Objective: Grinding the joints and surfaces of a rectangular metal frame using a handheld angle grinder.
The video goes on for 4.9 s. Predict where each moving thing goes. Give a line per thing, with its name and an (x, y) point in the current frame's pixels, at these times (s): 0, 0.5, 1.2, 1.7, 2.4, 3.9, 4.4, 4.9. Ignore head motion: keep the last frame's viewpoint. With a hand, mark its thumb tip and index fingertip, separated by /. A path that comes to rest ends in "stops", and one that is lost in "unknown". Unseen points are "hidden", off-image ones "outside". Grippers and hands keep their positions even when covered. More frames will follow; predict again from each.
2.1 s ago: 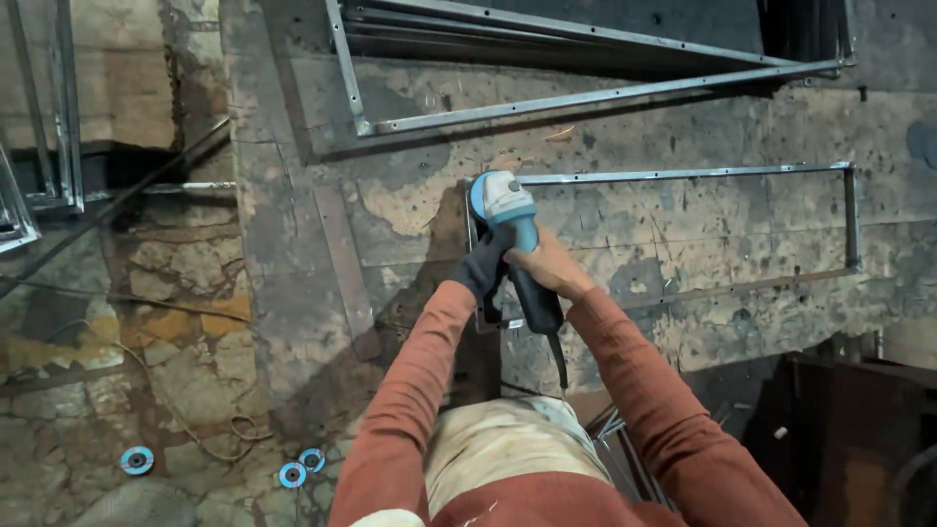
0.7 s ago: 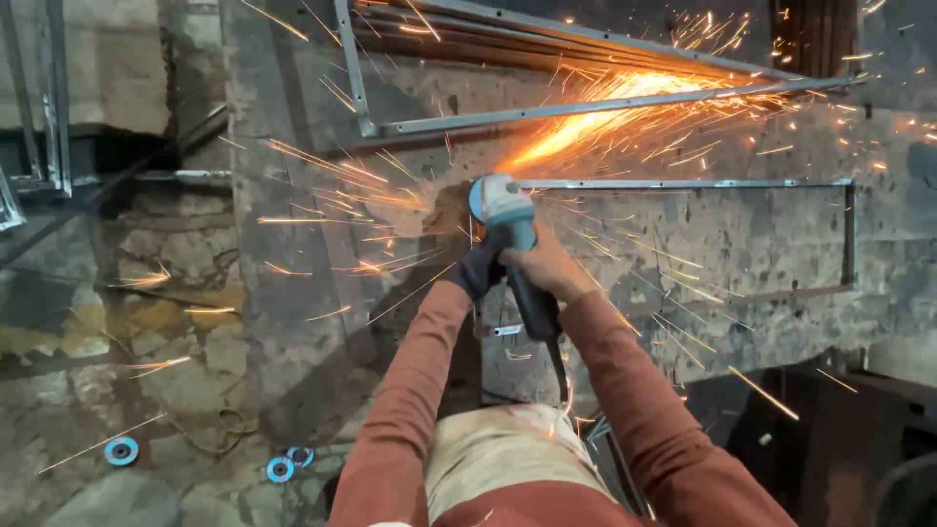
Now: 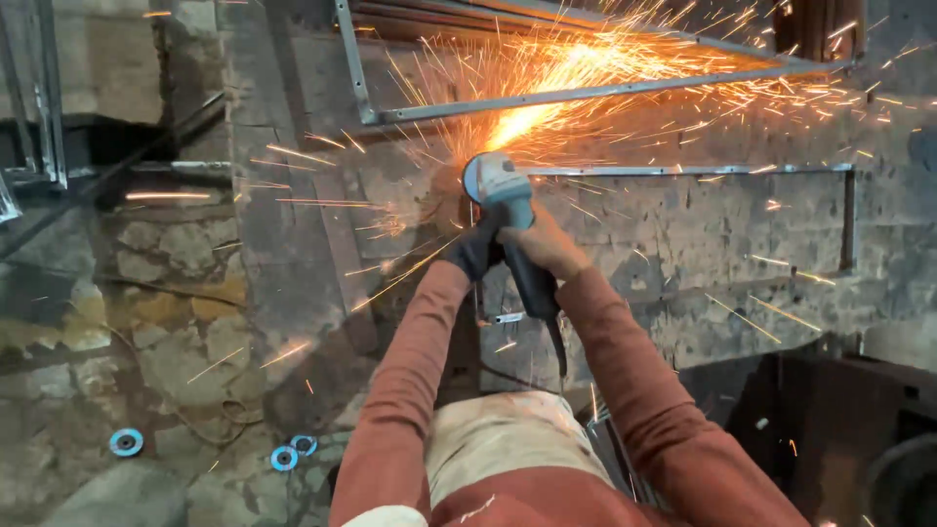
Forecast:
blue handheld angle grinder: (514, 215) (513, 215) (518, 213) (517, 198) (515, 202) (509, 212) (502, 215) (478, 211)
left hand: (500, 211)/(525, 219) (501, 206)/(523, 206) (466, 209)/(492, 211) (453, 216)/(481, 220) (446, 215)/(474, 220) (499, 208)/(513, 211) (506, 213)/(515, 233) (502, 247)/(510, 260)
right hand: (502, 236)/(505, 212) (499, 234)/(495, 211) (505, 233)/(510, 200) (504, 218)/(502, 194) (503, 221)/(500, 201) (497, 238)/(504, 205) (493, 237)/(495, 212) (469, 226)/(471, 200)

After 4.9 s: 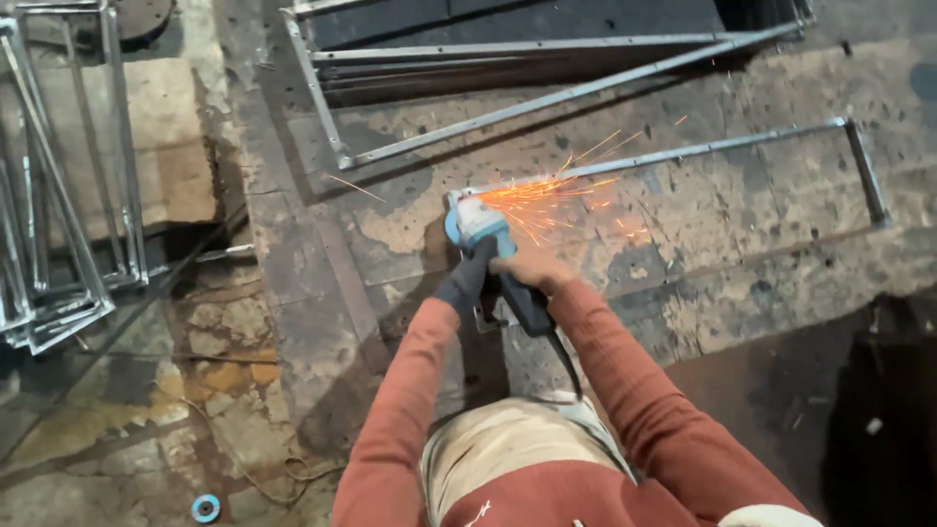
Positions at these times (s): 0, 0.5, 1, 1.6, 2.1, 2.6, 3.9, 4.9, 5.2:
blue handheld angle grinder: (499, 250) (557, 342) (560, 337) (535, 334) (647, 328) (585, 317) (699, 314) (847, 268) (823, 270)
left hand: (528, 280)/(541, 290) (553, 350)/(557, 358) (575, 335)/(574, 339) (516, 336)/(517, 334) (583, 351)/(582, 360) (528, 354)/(526, 359) (535, 339)/(538, 357) unknown
right hand: (491, 267)/(492, 242) (557, 366)/(549, 330) (564, 353)/(571, 316) (560, 352)/(568, 308) (634, 341)/(650, 317) (588, 337)/(598, 307) (690, 333)/(704, 303) (830, 270)/(848, 273) (811, 281)/(830, 256)

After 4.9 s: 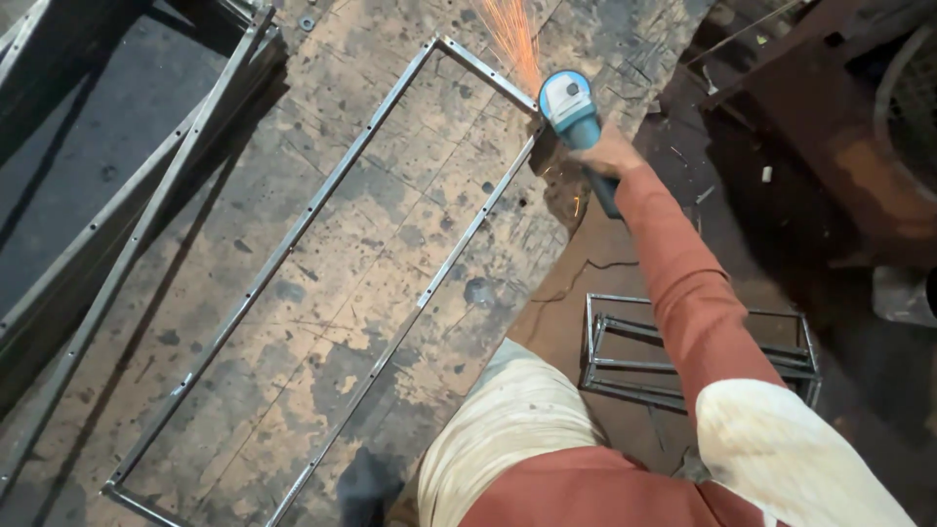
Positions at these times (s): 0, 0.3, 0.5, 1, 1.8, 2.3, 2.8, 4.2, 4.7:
blue handheld angle grinder: (583, 135) (554, 173) (554, 125) (463, 42) (397, 146) (403, 149) (381, 179) (259, 382) (258, 401)
right hand: (567, 155)/(591, 132) (550, 199)/(550, 148) (544, 148)/(562, 122) (458, 70)/(475, 57) (401, 169)/(401, 118) (404, 180)/(402, 133) (380, 208)/(384, 170) (266, 411)/(260, 356) (268, 436)/(264, 379)

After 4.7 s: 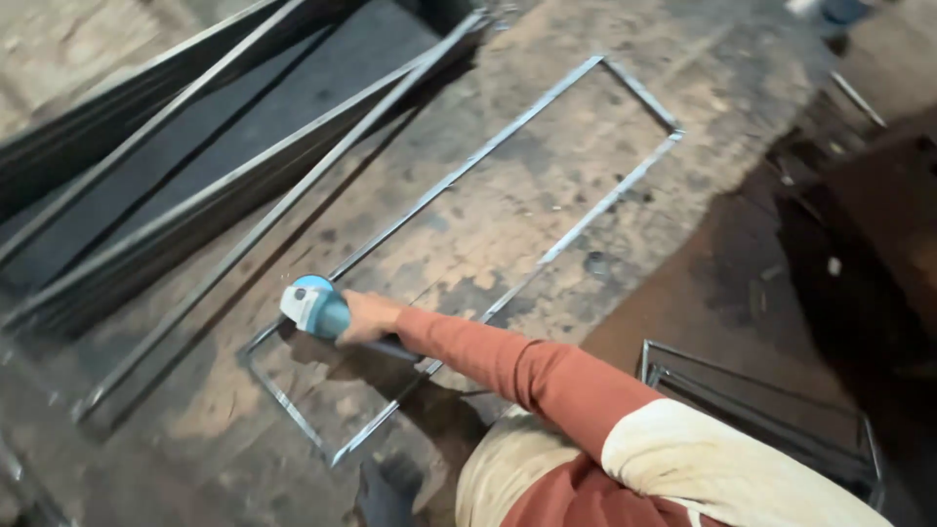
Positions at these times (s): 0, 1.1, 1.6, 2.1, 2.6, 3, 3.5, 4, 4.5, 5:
blue handheld angle grinder: (335, 316) (688, 219) (678, 220) (679, 217) (674, 218) (674, 215) (671, 217) (671, 210) (678, 205) (683, 203)
left hand: (366, 458)/(394, 454) (688, 215)/(691, 229) (676, 223)/(676, 221) (676, 220)/(680, 218) (668, 222)/(671, 217) (670, 223)/(677, 218) (666, 223)/(668, 215) (670, 215)/(677, 209) (676, 208)/(685, 201) (677, 206)/(687, 198)
right hand: (339, 345)/(341, 302) (682, 233)/(686, 213) (669, 233)/(688, 201) (670, 232)/(702, 186) (671, 230)/(692, 189) (672, 227)/(692, 193) (668, 233)/(695, 197) (666, 226)/(698, 190) (671, 226)/(700, 186) (674, 226)/(701, 192)

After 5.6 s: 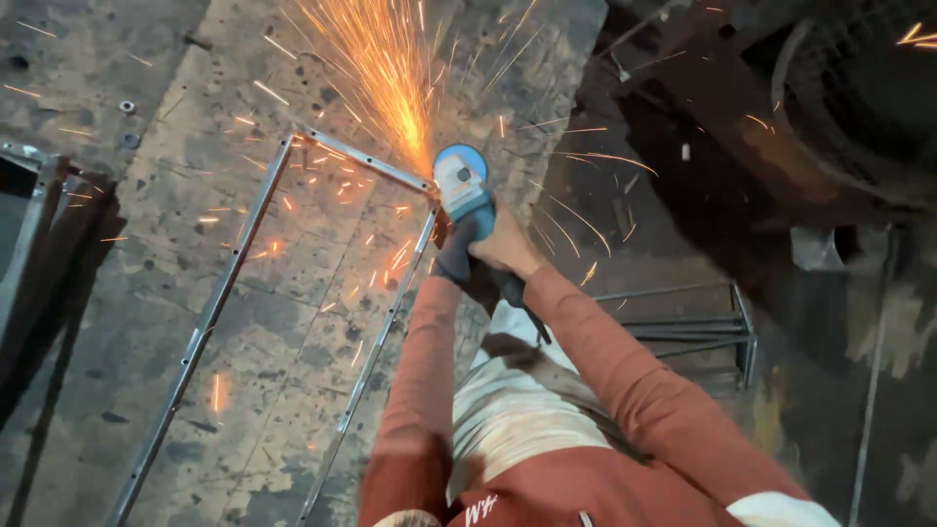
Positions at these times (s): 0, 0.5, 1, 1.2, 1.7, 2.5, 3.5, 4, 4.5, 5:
blue handheld angle grinder: (476, 215) (490, 214) (483, 268) (472, 270) (472, 267) (477, 278) (479, 278) (475, 264) (458, 276) (477, 251)
left hand: (472, 217)/(481, 203) (489, 212)/(500, 212) (486, 265)/(486, 250) (485, 271)/(487, 267) (490, 268)/(483, 261) (486, 280)/(487, 265) (493, 262)/(487, 243) (487, 262)/(477, 240) (474, 270)/(463, 250) (493, 258)/(489, 241)
right hand: (471, 243)/(496, 184) (485, 242)/(492, 217) (493, 302)/(464, 263) (482, 307)/(451, 267) (496, 297)/(461, 268) (495, 306)/(462, 281) (485, 318)/(442, 297) (491, 301)/(460, 273) (482, 313)/(440, 278) (504, 279)/(471, 246)

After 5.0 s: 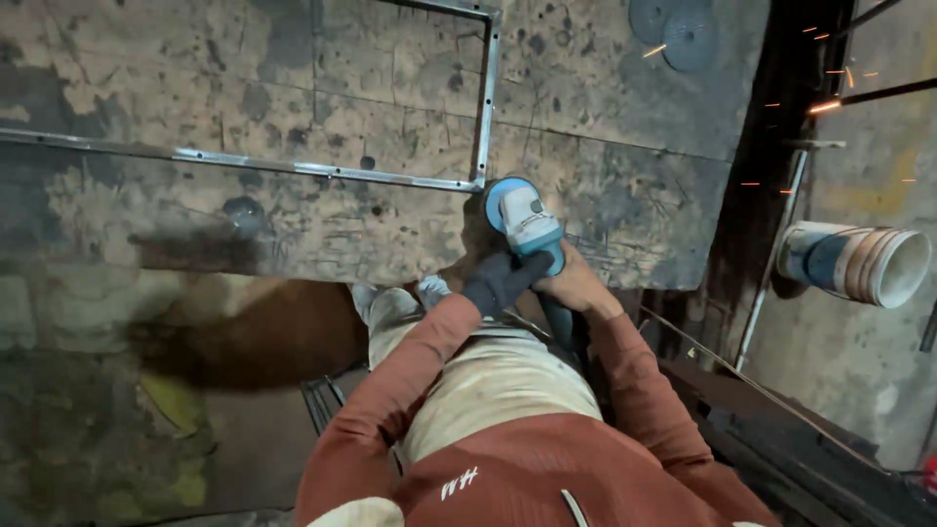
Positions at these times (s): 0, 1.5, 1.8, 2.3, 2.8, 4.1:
blue handheld angle grinder: (540, 247) (526, 226) (543, 249) (539, 249) (545, 244) (530, 257)
left hand: (548, 264)/(539, 254) (526, 234)/(523, 213) (546, 260)/(537, 254) (547, 261)/(528, 261) (555, 257)/(531, 262) (541, 263)/(516, 258)
right hand: (534, 281)/(540, 240) (505, 255)/(527, 207) (529, 272)/(541, 237) (517, 267)/(534, 232) (513, 265)/(519, 249) (510, 270)/(517, 244)

